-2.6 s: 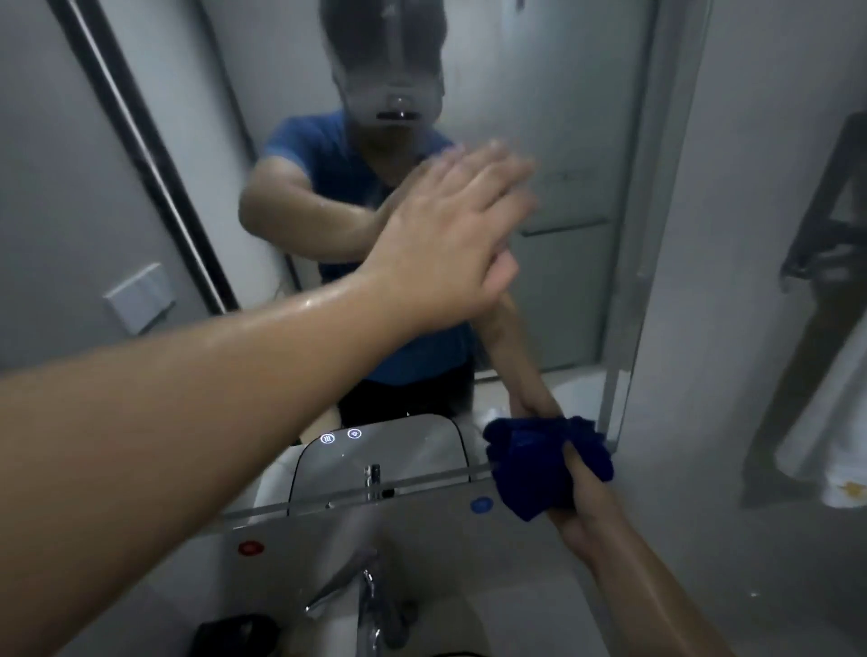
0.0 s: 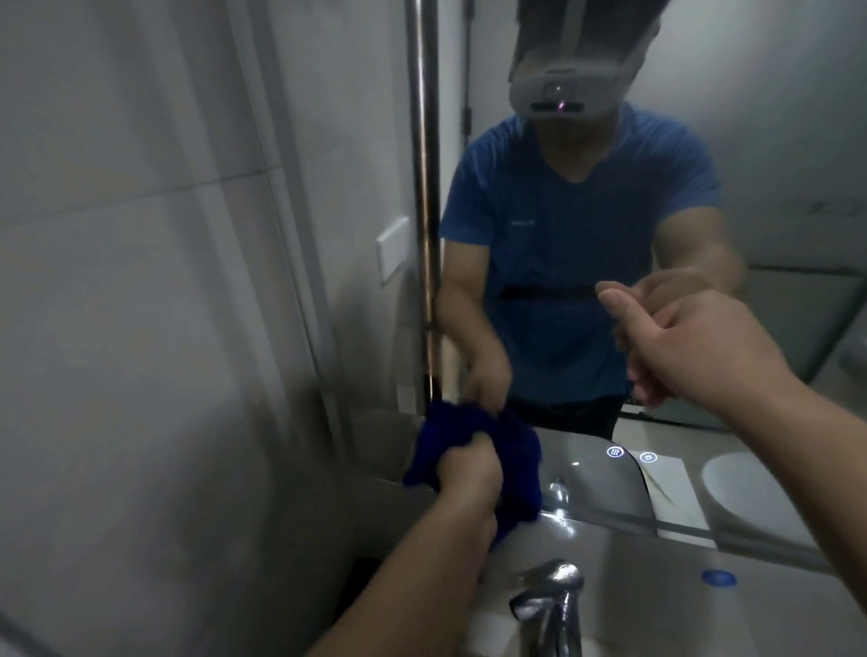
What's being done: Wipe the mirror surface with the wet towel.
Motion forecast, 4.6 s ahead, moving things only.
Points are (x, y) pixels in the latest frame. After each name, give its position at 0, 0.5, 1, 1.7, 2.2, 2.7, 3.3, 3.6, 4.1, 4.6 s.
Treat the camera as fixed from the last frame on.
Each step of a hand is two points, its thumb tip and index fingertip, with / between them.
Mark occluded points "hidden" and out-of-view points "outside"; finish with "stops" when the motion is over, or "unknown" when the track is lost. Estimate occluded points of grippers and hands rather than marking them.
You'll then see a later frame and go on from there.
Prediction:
blue towel: hidden (413, 292) (341, 457) (335, 246) (329, 232) (321, 217) outside (424, 238) outside (331, 305)
right hand: (605, 287)/(635, 376) (609, 287)/(635, 373) (609, 278)/(612, 363) (594, 85)/(600, 126) (568, 120)/(584, 135) (566, 126)/(581, 135) (566, 122)/(583, 137) (566, 112)/(580, 133) (577, 104)/(582, 121) (571, 130)/(590, 127)

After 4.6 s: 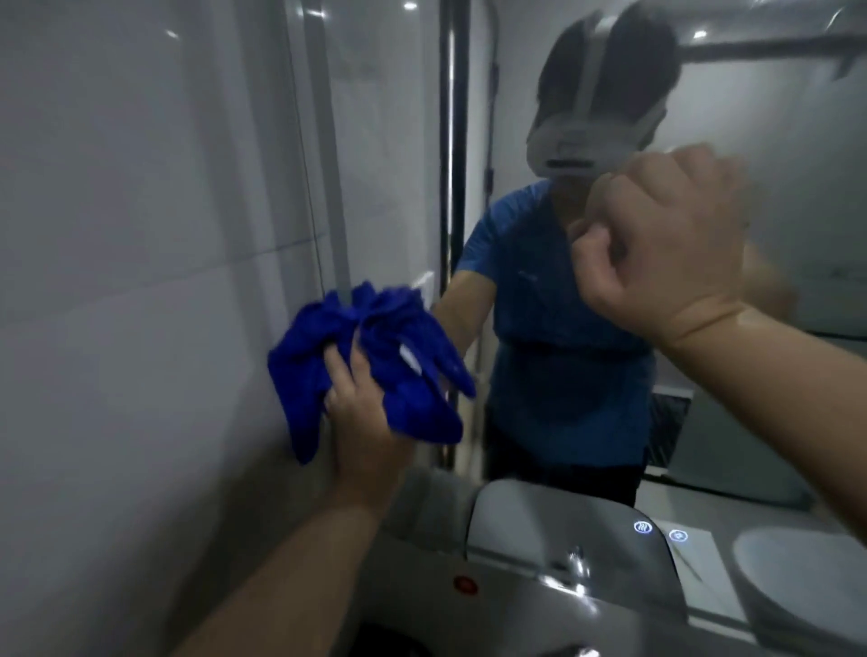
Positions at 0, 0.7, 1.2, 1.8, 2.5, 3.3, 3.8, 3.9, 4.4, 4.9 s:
blue towel: (363, 363) (479, 263) (482, 551) outside outside outside outside outside outside outside
left hand: (400, 361)/(368, 327) (567, 310)/(556, 225) (540, 577)/(543, 535) outside outside/(855, 296) outside outside outside outside outside
right hand: (598, 221)/(616, 218) (712, 304)/(731, 267) (822, 358)/(822, 347) outside/(860, 345) outside outside outside outside outside outside

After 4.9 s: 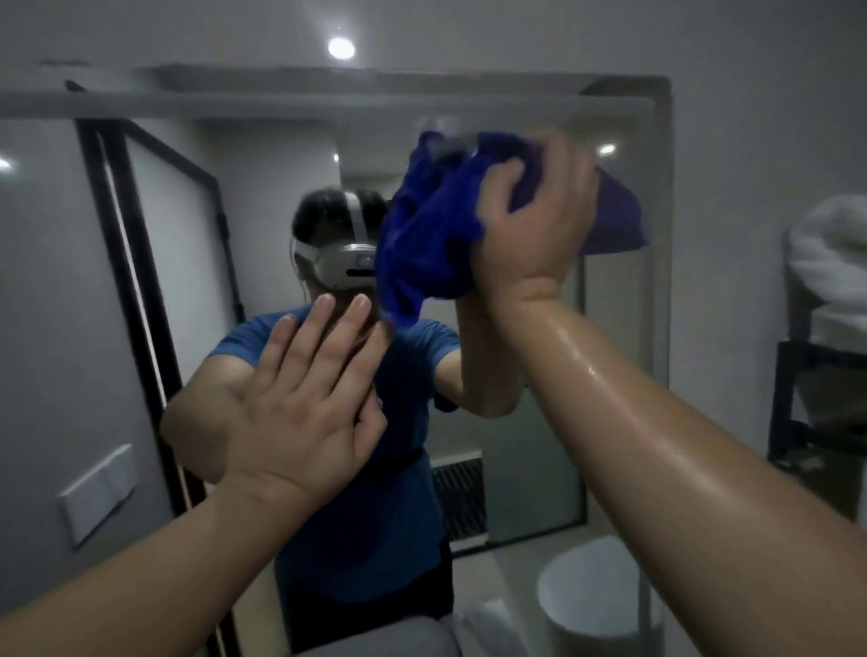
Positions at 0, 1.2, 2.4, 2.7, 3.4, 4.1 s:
blue towel: (481, 217) (278, 199) (207, 351) (217, 295) (21, 209) (52, 138)
left hand: (365, 383)/(368, 317) (331, 414)/(339, 384) outside (166, 314)/(189, 235) (13, 246)/(9, 154) (21, 23)/(12, 40)
right hand: (509, 168)/(508, 168) (169, 219)/(248, 121) (163, 378)/(166, 296) (207, 260)/(179, 149) (390, 108)/(395, 94) (389, 115)/(387, 85)

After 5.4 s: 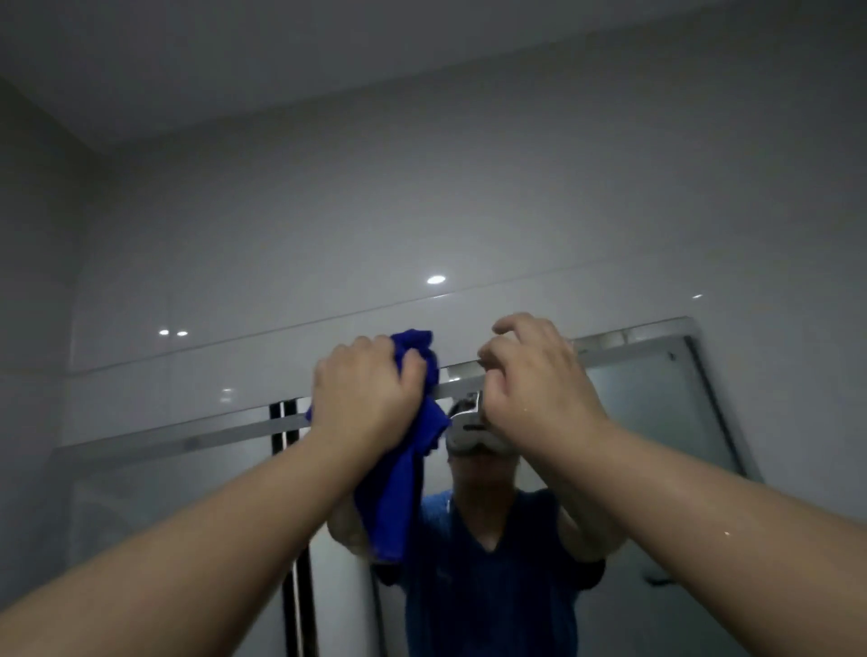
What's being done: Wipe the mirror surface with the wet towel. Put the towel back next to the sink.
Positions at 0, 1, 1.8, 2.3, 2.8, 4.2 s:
blue towel: (400, 433) (652, 568) hidden hidden hidden hidden
left hand: (403, 352)/(382, 369) (719, 639)/(700, 551) outside unknown
right hand: (495, 372)/(482, 350) (703, 526)/(664, 496) outside unknown

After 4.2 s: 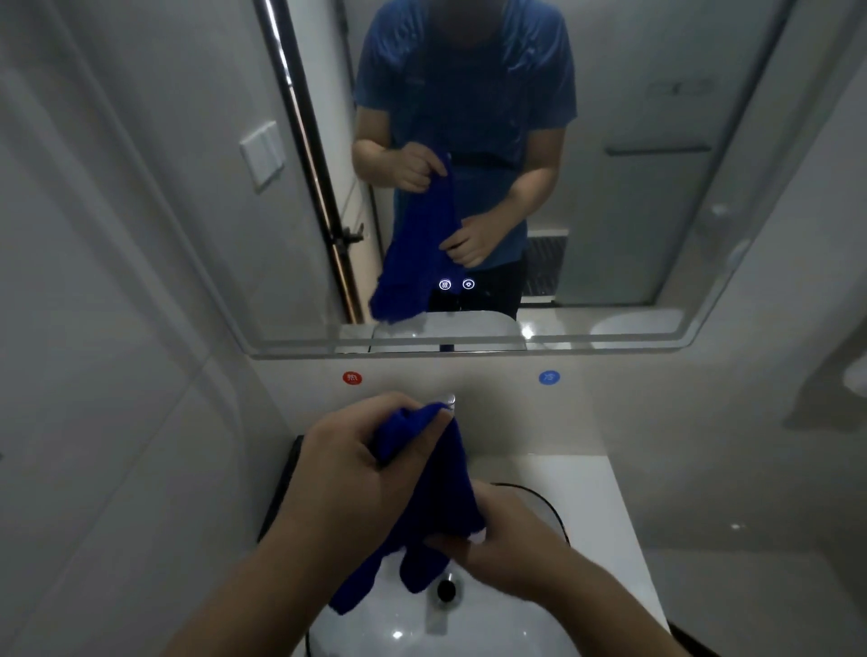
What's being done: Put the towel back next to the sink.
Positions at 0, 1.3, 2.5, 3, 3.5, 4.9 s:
blue towel: (423, 494) (447, 486) (409, 517) (418, 512) (442, 572) (436, 550)
left hand: (440, 420)/(439, 432) (356, 430)/(357, 464) (359, 463)/(400, 457) (370, 505)/(397, 504) (400, 559)/(411, 550) (440, 536)/(448, 560)
right hand: (433, 530)/(431, 521) (571, 377)/(569, 398) (444, 504)/(428, 494) (462, 509)/(442, 505) (476, 572)/(482, 574) (435, 518)/(438, 495)

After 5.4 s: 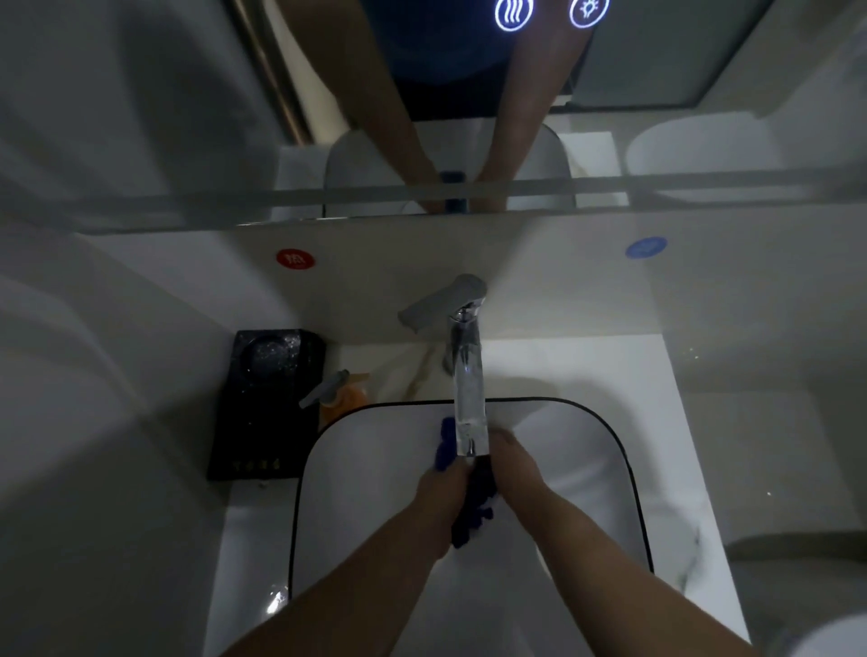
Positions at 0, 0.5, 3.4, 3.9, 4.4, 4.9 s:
blue towel: (467, 490) (435, 480) (466, 518) (432, 557) (432, 594) (482, 555)
left hand: (477, 455)/(485, 471) (423, 431)/(418, 449) (488, 475)/(495, 477) (446, 535)/(449, 516) (482, 586)/(474, 591) (481, 596)/(462, 498)
right hand: (485, 439)/(474, 447) (426, 427)/(424, 439) (441, 374)/(411, 322) (509, 455)/(488, 451) (472, 591)/(435, 510) (507, 578)/(494, 545)

